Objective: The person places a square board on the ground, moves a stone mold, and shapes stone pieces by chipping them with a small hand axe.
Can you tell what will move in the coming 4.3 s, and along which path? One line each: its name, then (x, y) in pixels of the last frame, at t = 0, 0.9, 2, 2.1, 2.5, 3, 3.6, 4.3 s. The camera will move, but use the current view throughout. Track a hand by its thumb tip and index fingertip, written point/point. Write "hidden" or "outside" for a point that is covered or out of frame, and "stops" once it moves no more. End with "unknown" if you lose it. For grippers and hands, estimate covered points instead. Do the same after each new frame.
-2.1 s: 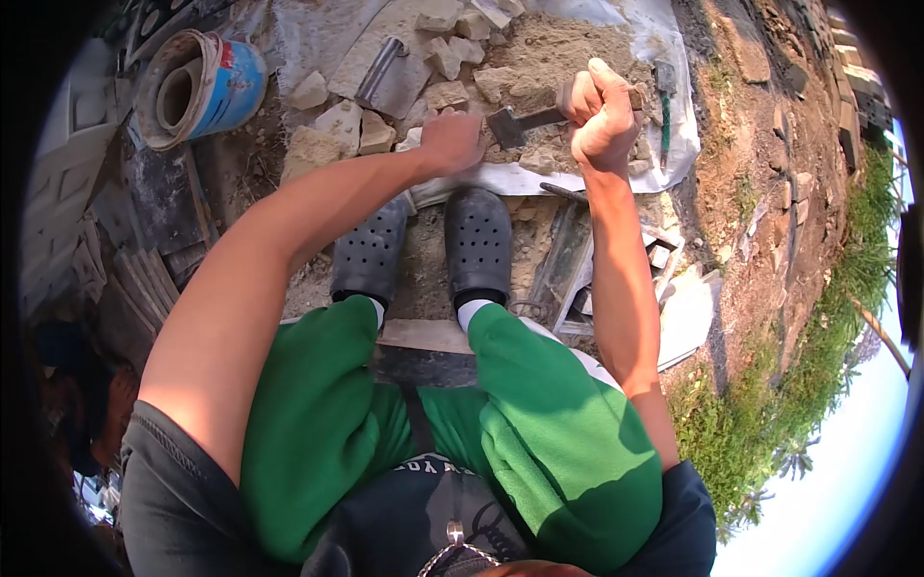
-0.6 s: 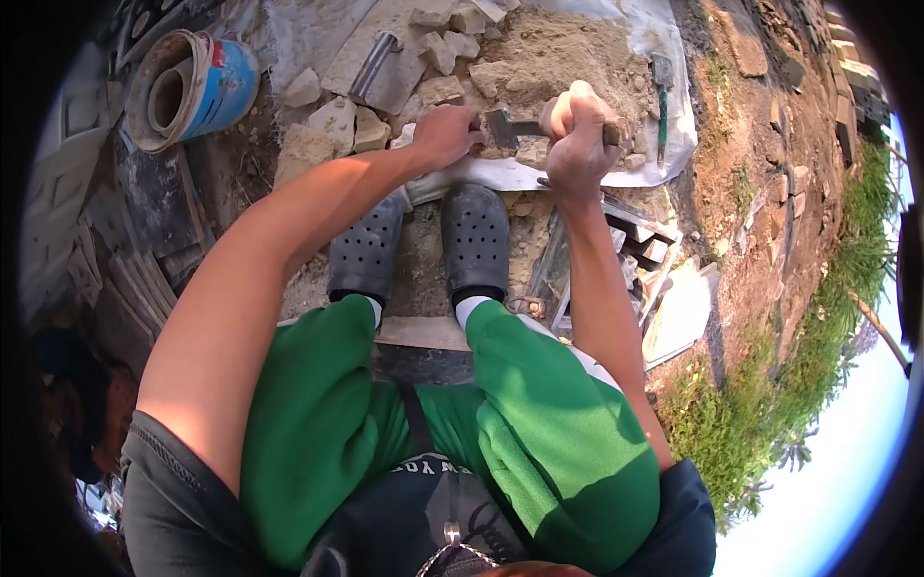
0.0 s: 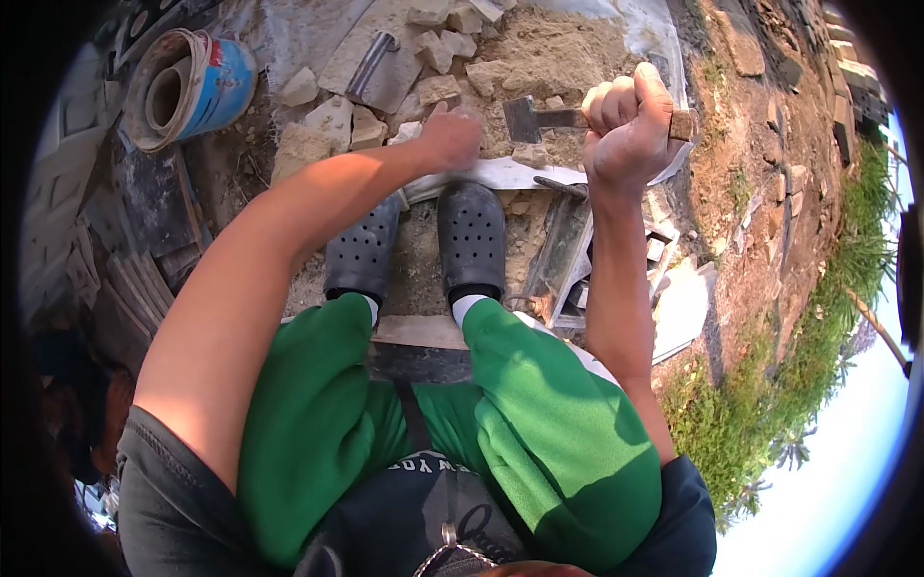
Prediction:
small hand axe with wooden handle: (580, 120) (541, 129) (547, 121) (536, 118) (535, 125) (551, 117) (518, 121) (610, 118)
left hand: (475, 147)/(470, 132) (471, 127)/(469, 120) (467, 136)/(464, 116) (465, 136)/(463, 116) (468, 143)/(457, 118) (463, 156)/(449, 114) (460, 155)/(444, 115) (502, 164)/(508, 141)
right hand: (641, 70)/(632, 123) (577, 84)/(564, 128) (579, 83)/(571, 127) (565, 75)/(558, 118) (569, 81)/(559, 124) (582, 72)/(576, 119) (538, 77)/(532, 121) (686, 84)/(679, 127)

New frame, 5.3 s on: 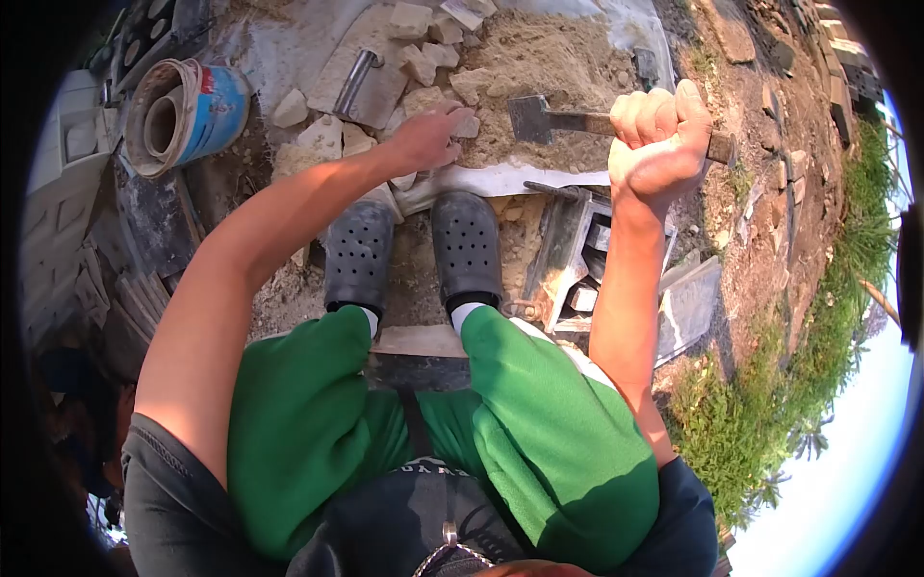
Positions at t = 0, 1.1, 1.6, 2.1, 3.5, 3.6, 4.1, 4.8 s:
small hand axe with wooden handle: (603, 124) (529, 130) (524, 119) (529, 112) (546, 102) (568, 108) (548, 134) (545, 130)
left hand: (460, 140)/(464, 120) (467, 151)/(461, 118) (462, 151)/(456, 123) (463, 151)/(453, 123) (478, 149)/(465, 124) stops
right hand: (685, 85)/(675, 138) (556, 78)/(544, 121) (554, 62)/(537, 99) (563, 59)/(546, 105) (591, 40)/(597, 96) (637, 49)/(634, 117) (597, 104)/(591, 148) (590, 86)/(589, 133)

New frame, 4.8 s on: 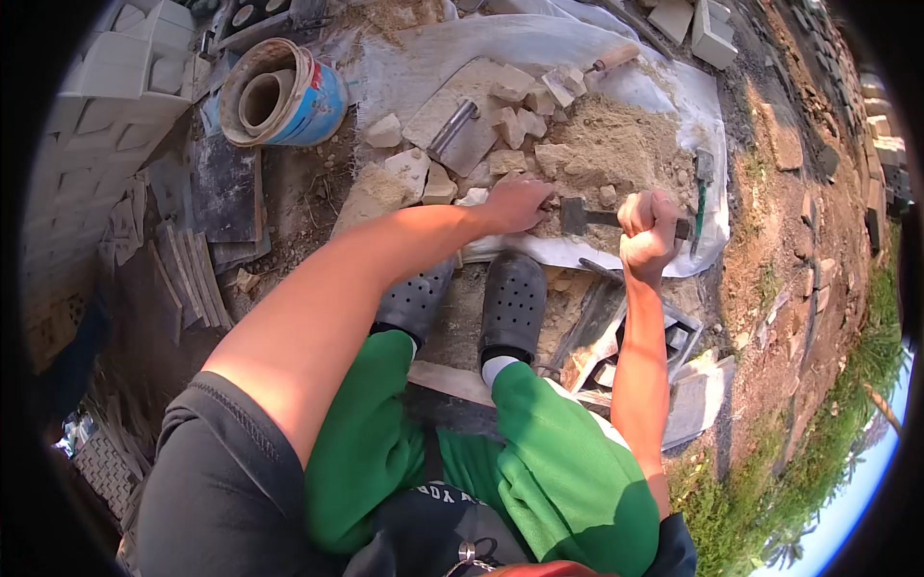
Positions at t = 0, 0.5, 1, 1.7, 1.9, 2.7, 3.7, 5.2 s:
small hand axe with wooden handle: (618, 219) (627, 224) (611, 213) (597, 218) (626, 216) (607, 233) (590, 216) (594, 212)
left hand: (544, 220)/(547, 201) (529, 218)/(540, 190) (527, 216)/(537, 189) (533, 219)/(542, 192) (536, 215)/(550, 189) (538, 217)/(540, 211) (533, 220)/(537, 184) (526, 222)/(536, 190)
right hand: (662, 190)/(652, 229) (670, 195)/(655, 232) (662, 183)/(654, 223) (630, 194)/(622, 228) (687, 194)/(673, 235) (652, 213)/(644, 244) (592, 186)/(585, 212) (632, 184)/(626, 221)

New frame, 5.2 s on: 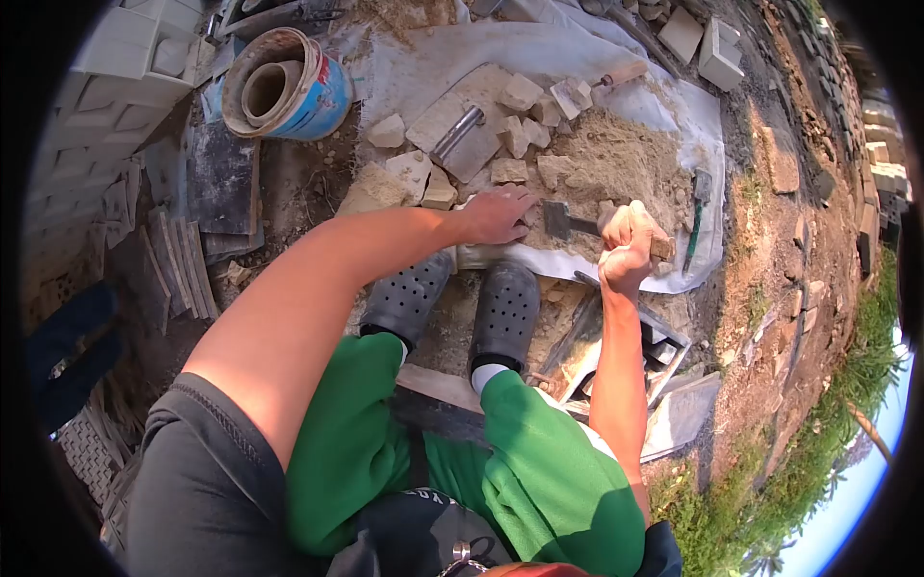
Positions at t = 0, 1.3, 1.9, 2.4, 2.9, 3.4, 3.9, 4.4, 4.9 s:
small hand axe with wooden handle: (596, 229) (641, 230) (612, 244) (584, 241) (591, 232) (592, 236) (622, 233) (612, 223) (624, 239)
small beige stone piece: hidden (527, 205) (525, 183) (518, 187) (517, 188) (522, 196) (525, 192) (527, 189) (529, 186)
left hand: (524, 232)/(536, 201) (525, 220)/(526, 190) (524, 202)/(525, 170) (517, 202)/(523, 173) (517, 206)/(519, 177) (519, 214)/(525, 188) (534, 217)/(541, 197) (523, 231)/(540, 199) (511, 238)/(513, 205)
right hand: (636, 204)/(628, 240) (722, 207)/(702, 256) (670, 223)/(661, 269) (610, 220)/(612, 252) (619, 201)/(617, 240) (631, 210)/(628, 251) (615, 205)/(607, 224) (645, 189)/(620, 207) (655, 212)/(635, 249)

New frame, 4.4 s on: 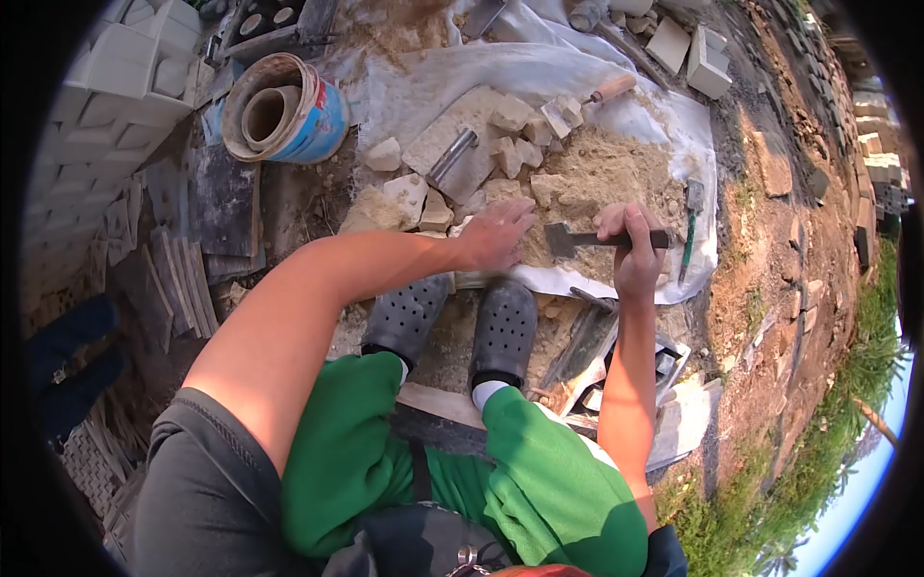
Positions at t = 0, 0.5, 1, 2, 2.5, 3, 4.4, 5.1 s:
small hand axe with wooden handle: (602, 239) (615, 254) (613, 254) (620, 269) (599, 265) (574, 247) (608, 242) (581, 242)
left hand: (518, 250)/(534, 217) (507, 257)/(507, 224) (512, 247)/(524, 221) (508, 247)/(506, 226) (504, 248)/(498, 230) (503, 246)/(496, 234) (497, 244)/(494, 226) (500, 246)/(504, 240)
right hand: (633, 205)/(609, 223) (644, 226)/(627, 263) (669, 235)/(650, 277) (690, 255)/(666, 303) (650, 244)/(633, 289) (600, 214)/(591, 253) (666, 215)/(652, 264) (605, 210)/(596, 247)

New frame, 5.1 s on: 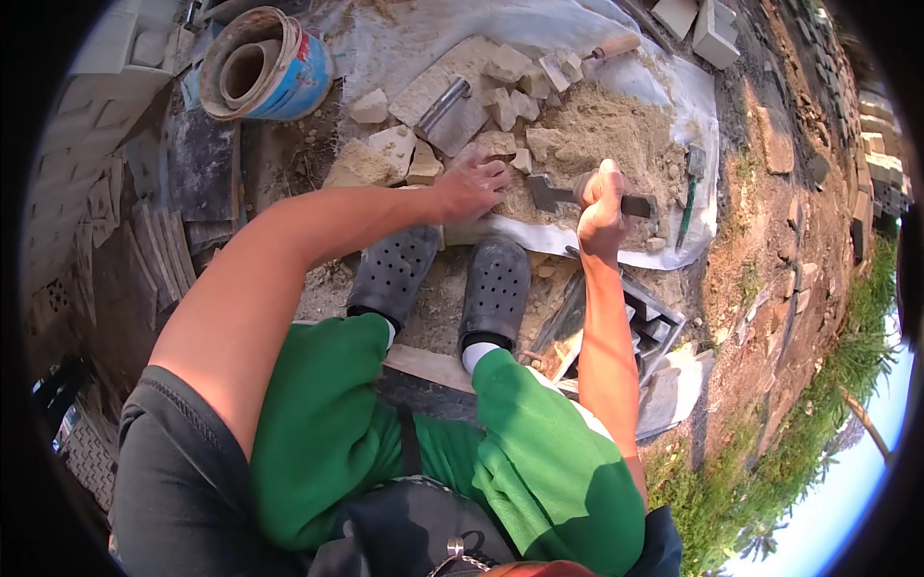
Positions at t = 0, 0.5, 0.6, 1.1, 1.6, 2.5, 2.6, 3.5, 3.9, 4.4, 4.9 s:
small hand axe with wooden handle: (582, 198) (584, 200) (602, 205) (622, 204) (630, 214) (588, 206) (610, 209) (619, 230) (643, 227) (653, 230) (660, 241)
left hand: (492, 201)/(497, 195) (501, 194)/(504, 192) (504, 193)/(504, 192) (515, 196)/(514, 196) (503, 218)/(503, 213) (505, 193)/(505, 194) (509, 188)/(506, 192) (508, 208)/(505, 199) (520, 205)/(513, 202) (544, 218)/(541, 219) (475, 217)/(462, 210)
right hand: (610, 165)/(598, 204) (613, 167)/(604, 207) (641, 169)/(628, 213) (664, 169)/(654, 210) (668, 182)/(655, 222) (605, 171)/(600, 207) (631, 171)/(619, 214) (649, 205)/(639, 237) (692, 208)/(677, 246) (711, 213)/(692, 252) (732, 231)/(705, 273)

